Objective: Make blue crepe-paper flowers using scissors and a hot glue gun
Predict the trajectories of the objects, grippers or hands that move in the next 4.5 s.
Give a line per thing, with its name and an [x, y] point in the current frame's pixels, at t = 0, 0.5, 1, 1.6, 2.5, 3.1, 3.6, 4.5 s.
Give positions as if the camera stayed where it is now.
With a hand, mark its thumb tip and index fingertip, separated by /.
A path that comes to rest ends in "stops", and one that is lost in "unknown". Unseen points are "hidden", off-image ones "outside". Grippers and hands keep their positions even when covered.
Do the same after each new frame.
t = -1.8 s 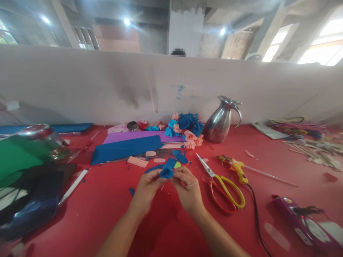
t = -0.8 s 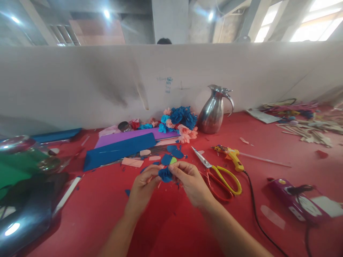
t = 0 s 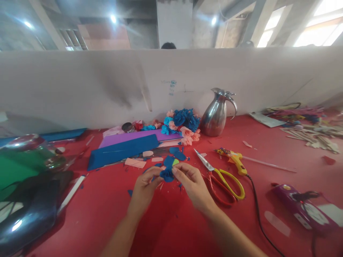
blue crepe-paper flower: [167, 175] [168, 174] [171, 175] [170, 168] [166, 177] [164, 178] [163, 177] [166, 171]
left hand: [164, 176]/[166, 176] [164, 176]/[167, 177] [167, 177]/[167, 182] [163, 178]/[168, 175] [162, 175]/[161, 179] [155, 171]/[160, 177] [155, 171]/[157, 176] [160, 175]/[162, 178]
right hand: [173, 168]/[171, 176] [175, 168]/[173, 174] [176, 166]/[174, 171] [162, 181]/[161, 175] [166, 180]/[163, 187] [166, 181]/[161, 186] [163, 183]/[160, 188] [164, 181]/[161, 183]

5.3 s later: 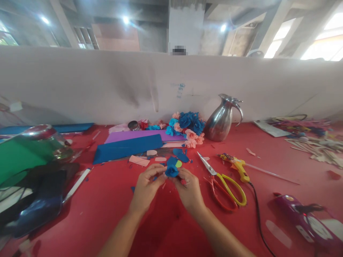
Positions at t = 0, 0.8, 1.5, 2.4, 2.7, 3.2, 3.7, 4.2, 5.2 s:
blue crepe-paper flower: [171, 171] [171, 172] [170, 170] [163, 167] [164, 165] [145, 156] [138, 162] [145, 163] [159, 172]
blue crepe-paper petal: [172, 161] [172, 161] [172, 161] [172, 161] [172, 161] [172, 161] [171, 163] [171, 163] [173, 171]
left hand: [169, 175]/[170, 174] [168, 173]/[167, 175] [173, 176]/[176, 172] [168, 174]/[171, 173] [168, 174]/[168, 174] [151, 161]/[152, 161] [148, 162]/[146, 166] [156, 165]/[153, 168] [171, 174]/[171, 177]
right hand: [171, 176]/[166, 179] [172, 177]/[167, 180] [172, 178]/[166, 182] [169, 177]/[168, 185] [167, 179]/[163, 186] [178, 176]/[172, 177] [174, 171]/[171, 166] [175, 166]/[173, 165] [174, 175]/[172, 178]

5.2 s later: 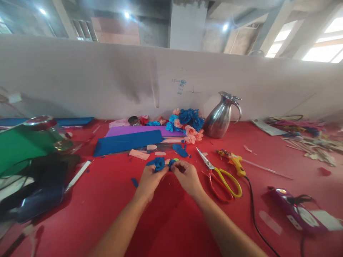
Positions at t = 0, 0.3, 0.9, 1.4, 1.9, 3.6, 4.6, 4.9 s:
blue crepe-paper flower: [159, 164] [159, 165] [156, 163] [155, 158] [164, 155] [163, 173] [167, 173] [168, 174]
blue crepe-paper petal: [172, 163] [172, 165] [172, 166] [189, 158] [180, 166] [168, 192] stops
yellow hot glue gun: [235, 161] [235, 161] [235, 161] [235, 161] [235, 161] [235, 158] [198, 192] [198, 190]
left hand: [170, 167]/[170, 170] [171, 167]/[170, 171] [170, 167]/[167, 170] [170, 162]/[166, 162] [182, 162]/[176, 158] [169, 186]/[164, 183] [167, 188]/[164, 186] [166, 191]/[164, 188]
right hand: [173, 167]/[172, 171] [173, 167]/[171, 168] [175, 166]/[175, 168] [194, 155]/[194, 157] [181, 158]/[181, 161] [232, 155]/[233, 157] [190, 206]/[193, 207] [191, 205]/[193, 207]

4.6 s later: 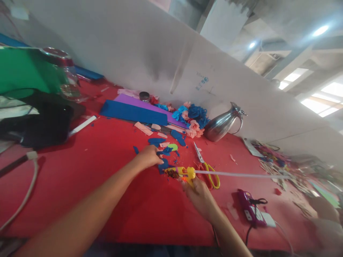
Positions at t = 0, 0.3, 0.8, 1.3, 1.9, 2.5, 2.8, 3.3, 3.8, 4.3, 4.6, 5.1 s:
blue crepe-paper flower: [166, 151] [167, 152] [167, 153] [165, 150] [165, 149] [172, 140] [170, 137] [172, 141] [176, 143] stops
blue crepe-paper petal: [162, 166] [163, 165] [163, 166] [165, 165] [167, 160] [187, 145] [184, 145] [184, 145] [184, 146] [183, 147] stops
yellow hot glue gun: [187, 173] [187, 173] [190, 171] [215, 156] stops
left hand: [162, 163]/[160, 161] [161, 165]/[160, 162] [161, 166]/[160, 162] [162, 162]/[161, 160] [165, 154]/[167, 156] [169, 146]/[169, 147] [171, 147]/[170, 148] [173, 150]/[170, 148] [172, 151]/[169, 153] [175, 153]/[174, 153] stops
right hand: [181, 180]/[181, 183] [182, 180]/[181, 183] [186, 176]/[188, 184] [208, 157]/[205, 165] [168, 159]/[164, 160] [193, 142]/[187, 146] [190, 142]/[184, 147] [189, 142]/[183, 147] [188, 142]/[181, 148] [186, 142]/[180, 151] [186, 143]/[180, 151] [181, 149]/[179, 147]

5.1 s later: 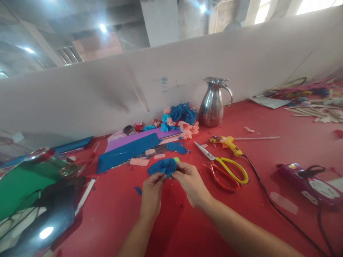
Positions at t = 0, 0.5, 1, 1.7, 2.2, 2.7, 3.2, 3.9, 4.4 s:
right hand: [170, 172]/[166, 173] [168, 175]/[163, 173] [167, 177]/[165, 176] [168, 174]/[165, 174] [172, 173]/[169, 173] [166, 176]/[167, 178] [165, 176]/[166, 181] [166, 175]/[166, 175] [165, 175]/[165, 174]

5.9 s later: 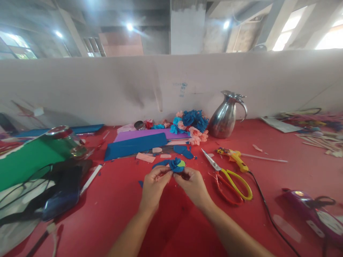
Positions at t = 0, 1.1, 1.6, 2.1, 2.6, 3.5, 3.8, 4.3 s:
blue crepe-paper flower: [176, 166] [173, 166] [170, 167] [172, 169] [173, 169] [169, 167] [173, 169] [174, 170]
right hand: [174, 175]/[170, 173] [175, 173]/[169, 172] [177, 175]/[171, 176] [178, 167]/[177, 172] [174, 174]/[175, 170] [184, 165]/[186, 173] [182, 170]/[179, 165] [180, 173]/[174, 174]

